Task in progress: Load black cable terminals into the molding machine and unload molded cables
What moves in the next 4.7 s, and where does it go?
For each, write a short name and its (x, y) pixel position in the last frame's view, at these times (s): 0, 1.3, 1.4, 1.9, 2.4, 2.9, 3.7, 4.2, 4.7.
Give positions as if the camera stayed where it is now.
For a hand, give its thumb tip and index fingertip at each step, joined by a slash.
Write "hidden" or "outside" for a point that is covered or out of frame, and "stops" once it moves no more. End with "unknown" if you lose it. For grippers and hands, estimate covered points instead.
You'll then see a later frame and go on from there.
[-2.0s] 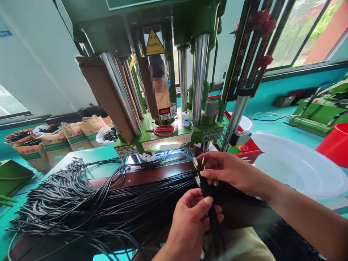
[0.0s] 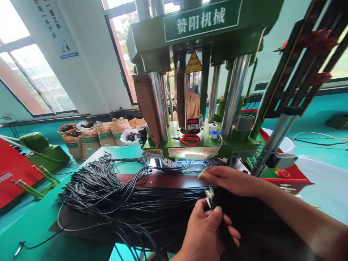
bunch of black cables with bare metal terminals: (214, 210) (232, 233) (232, 234) (232, 236) (232, 239) (239, 243) (235, 246) (240, 248) (242, 250)
dark metal terminal holder bar: hidden (239, 199) (238, 198) (238, 204) (247, 206) (239, 203) (235, 207) (245, 209) (241, 211)
left hand: (227, 206)/(220, 207) (248, 223)/(240, 236) (249, 224)/(240, 237) (248, 226)/(243, 237) (250, 227)/(243, 225) (260, 227)/(248, 236) (262, 234)/(247, 240) (254, 228)/(245, 229) (256, 230)/(250, 237)

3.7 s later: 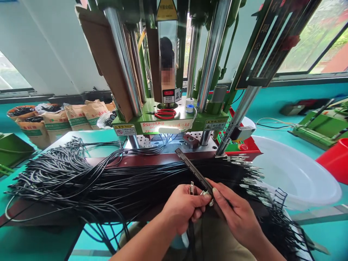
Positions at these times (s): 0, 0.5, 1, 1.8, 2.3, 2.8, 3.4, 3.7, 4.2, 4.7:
bunch of black cables with bare metal terminals: (195, 209) (198, 210) (200, 211) (200, 215) (203, 210) (201, 212) (201, 212) (201, 212) (203, 203) (203, 203)
dark metal terminal holder bar: (199, 178) (207, 178) (204, 180) (206, 181) (204, 179) (202, 180) (202, 180) (203, 179) (207, 178) (205, 180)
left hand: (216, 195)/(205, 202) (210, 191)/(205, 194) (212, 193)/(208, 200) (210, 202)/(208, 200) (202, 187)/(198, 192) (201, 190)/(196, 194) (202, 188)/(198, 192) (203, 186)/(198, 191) (193, 179)/(190, 178) (198, 178)/(194, 182)
right hand: (214, 193)/(204, 180) (223, 191)/(212, 181) (220, 192)/(207, 183) (223, 192)/(211, 184) (222, 190)/(209, 184) (220, 191)/(206, 185) (219, 191)/(206, 185) (220, 193)/(208, 186) (224, 190)/(211, 183) (224, 192)/(211, 185)

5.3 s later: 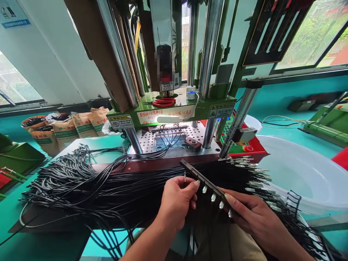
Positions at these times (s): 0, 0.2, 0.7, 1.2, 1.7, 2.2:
bunch of black cables with bare metal terminals: (206, 209) (207, 203) (207, 205) (206, 206) (204, 207) (188, 168)
dark metal terminal holder bar: (208, 183) (213, 182) (211, 183) (208, 184) (208, 183) (189, 153)
left hand: (202, 182)/(199, 185) (191, 180)/(190, 179) (195, 176)/(194, 188) (194, 176)/(192, 186) (193, 175)/(192, 186) (159, 160)/(157, 156)
right hand: (226, 199)/(214, 190) (230, 194)/(218, 187) (228, 195)/(217, 188) (226, 196)/(215, 189) (225, 198)/(214, 191) (200, 156)/(202, 161)

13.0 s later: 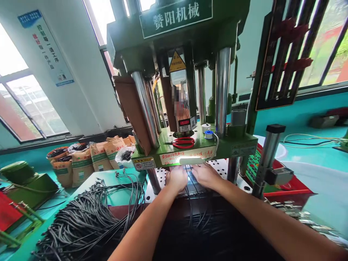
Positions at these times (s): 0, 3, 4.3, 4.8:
bunch of black cables with bare metal terminals: (195, 193) (195, 206) (177, 201) (164, 196)

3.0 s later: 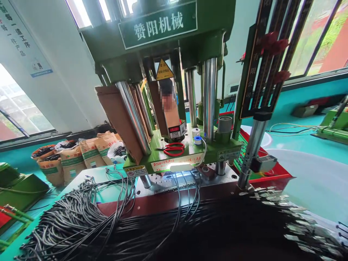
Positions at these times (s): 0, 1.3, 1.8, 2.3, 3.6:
bunch of black cables with bare metal terminals: (186, 196) (167, 194) (154, 190) (159, 196) (159, 196)

